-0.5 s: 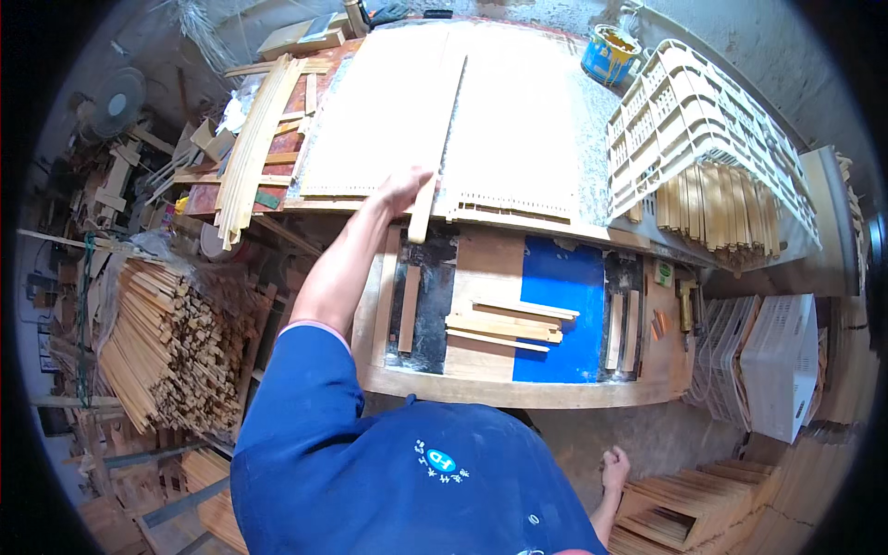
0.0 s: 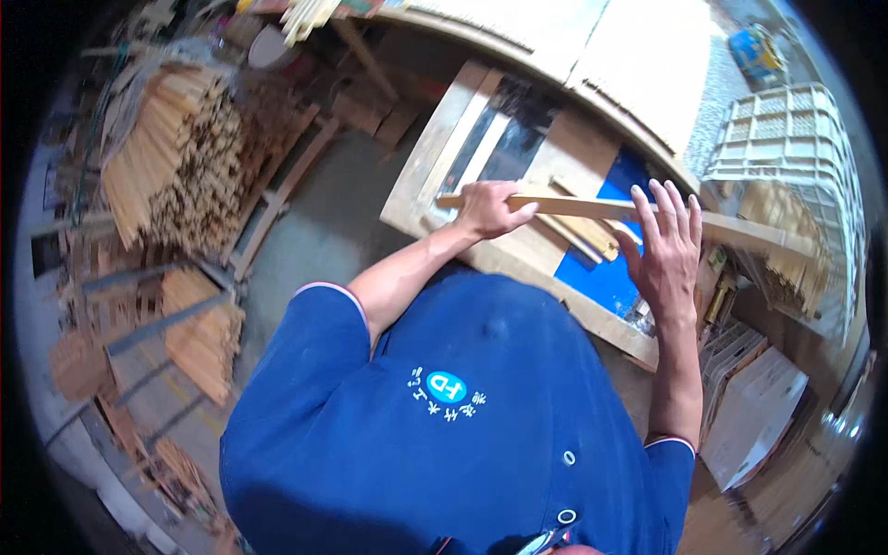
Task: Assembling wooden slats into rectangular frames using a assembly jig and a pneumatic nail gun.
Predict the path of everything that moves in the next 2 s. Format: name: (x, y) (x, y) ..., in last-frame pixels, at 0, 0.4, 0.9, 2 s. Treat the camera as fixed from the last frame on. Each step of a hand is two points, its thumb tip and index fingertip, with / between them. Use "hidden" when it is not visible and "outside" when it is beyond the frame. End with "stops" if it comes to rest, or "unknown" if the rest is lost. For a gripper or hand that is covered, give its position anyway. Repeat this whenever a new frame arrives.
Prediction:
long wooden slat: (617, 211) (561, 261) (538, 263) (543, 286)
left hand: (535, 206)/(515, 202) (520, 242)/(510, 232) (506, 244)/(496, 238) outside
right hand: (628, 230)/(641, 188) (582, 274)/(591, 270) (566, 283)/(573, 281) (576, 327)/(578, 327)

